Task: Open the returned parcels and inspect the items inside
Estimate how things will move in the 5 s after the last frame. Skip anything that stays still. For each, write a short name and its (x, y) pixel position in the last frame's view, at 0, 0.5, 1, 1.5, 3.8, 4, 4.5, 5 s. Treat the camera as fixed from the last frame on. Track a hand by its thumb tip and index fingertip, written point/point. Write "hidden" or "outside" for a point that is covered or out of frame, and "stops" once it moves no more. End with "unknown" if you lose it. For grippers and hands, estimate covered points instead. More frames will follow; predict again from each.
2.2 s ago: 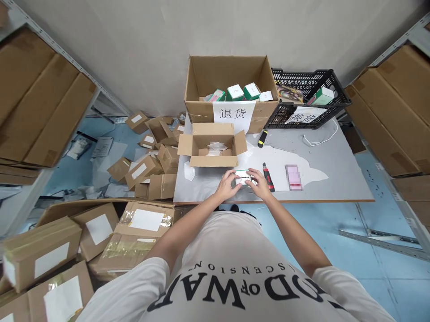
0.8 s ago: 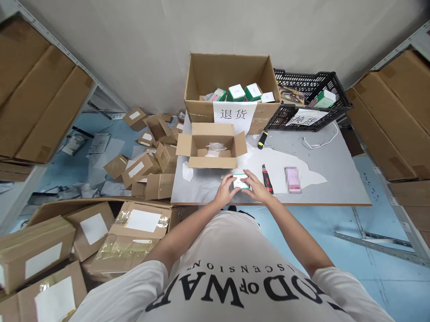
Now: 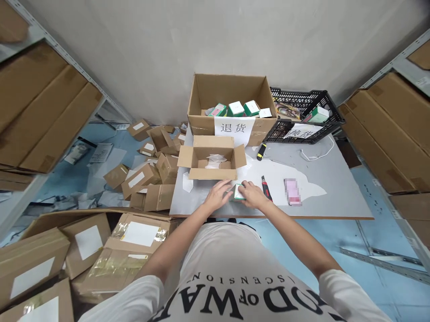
green and white product box: (239, 192) (247, 185) (258, 97) (222, 98) (217, 110) stops
left hand: (231, 193)/(233, 187) (219, 182)/(217, 173) (218, 183)/(216, 173) (217, 187)/(215, 177) (216, 189)/(214, 178) (216, 188)/(214, 178) (215, 187)/(214, 177) (213, 186)/(212, 173)
right hand: (243, 201)/(240, 193) (254, 191)/(251, 185) (267, 93)/(275, 79) (222, 91)/(226, 83) (214, 115)/(219, 118) (218, 119)/(220, 118) (245, 175)/(253, 161) (245, 191)/(260, 177)

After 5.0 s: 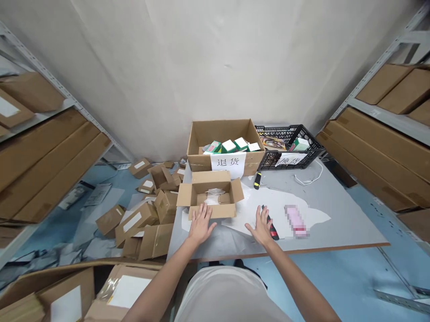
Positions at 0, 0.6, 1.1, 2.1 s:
left hand: (213, 223)/(211, 209) (179, 204)/(170, 200) (197, 218)/(196, 208) (196, 224)/(197, 215)
right hand: (246, 225)/(259, 207) (243, 205)/(252, 197) (229, 214)/(231, 200) (232, 217)/(230, 210)

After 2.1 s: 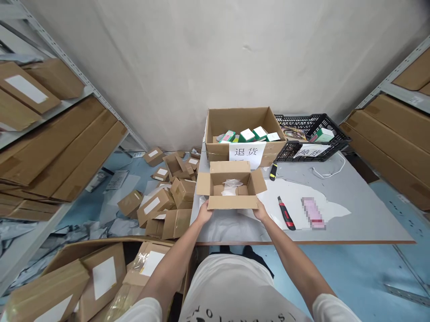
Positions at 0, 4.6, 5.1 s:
taped parcel with white labels: hidden outside (103, 285)
left hand: (216, 209)/(217, 201) outside outside/(55, 311)
right hand: (250, 205)/(248, 198) (40, 300)/(51, 283) (150, 261)/(146, 247)

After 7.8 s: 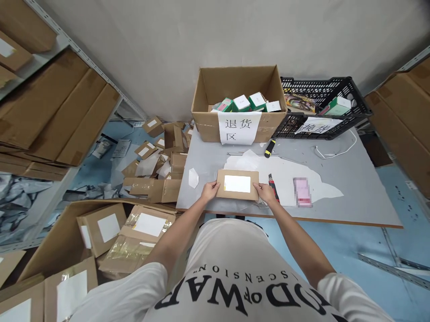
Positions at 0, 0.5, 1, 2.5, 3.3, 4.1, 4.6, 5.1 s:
taped parcel with white labels: (237, 185) (238, 185) (238, 186) (238, 177) (237, 176) (237, 182) stops
right hand: (254, 184)/(255, 190) (257, 186)/(255, 189) (253, 205)/(259, 190) (254, 175)/(255, 180) (253, 187)/(252, 183) (255, 182)/(254, 182) (255, 201)/(255, 189) (257, 191)/(255, 189)

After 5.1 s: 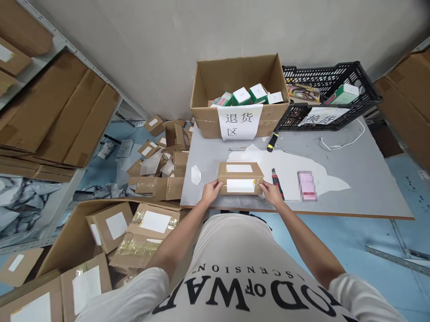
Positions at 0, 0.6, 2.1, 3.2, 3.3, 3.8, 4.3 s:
red and black utility knife: (277, 183) (277, 183) (248, 165) (228, 170) (232, 170) (260, 171) (296, 176)
left hand: (222, 184)/(223, 182) (224, 179)/(222, 175) (237, 199)/(238, 184) stops
right hand: (260, 186)/(258, 184) (258, 176)/(259, 180) (257, 176)/(250, 166) (243, 177)/(232, 174) (245, 177)/(234, 174) (273, 176)/(258, 174) (307, 183)/(293, 175)

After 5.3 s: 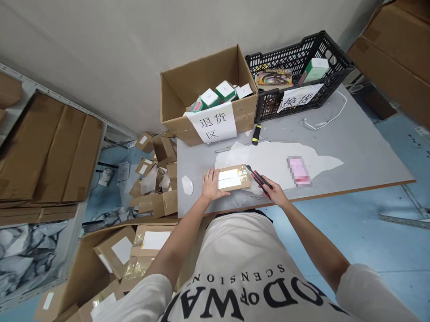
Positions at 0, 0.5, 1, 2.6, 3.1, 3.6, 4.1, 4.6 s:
taped parcel with white labels: (232, 178) (232, 178) (232, 179) (226, 179) (228, 180) (226, 179) (226, 176) (224, 176)
red and black utility knife: (260, 180) (261, 176) (262, 177) hidden (257, 176) (249, 178) (247, 189) (247, 189)
left hand: (230, 195)/(218, 170) (230, 192)/(218, 170) (230, 193)/(219, 170) (202, 175)/(205, 171) (207, 180)/(206, 175) (200, 173)/(207, 170) (196, 179)/(207, 174) (201, 199)/(215, 192)

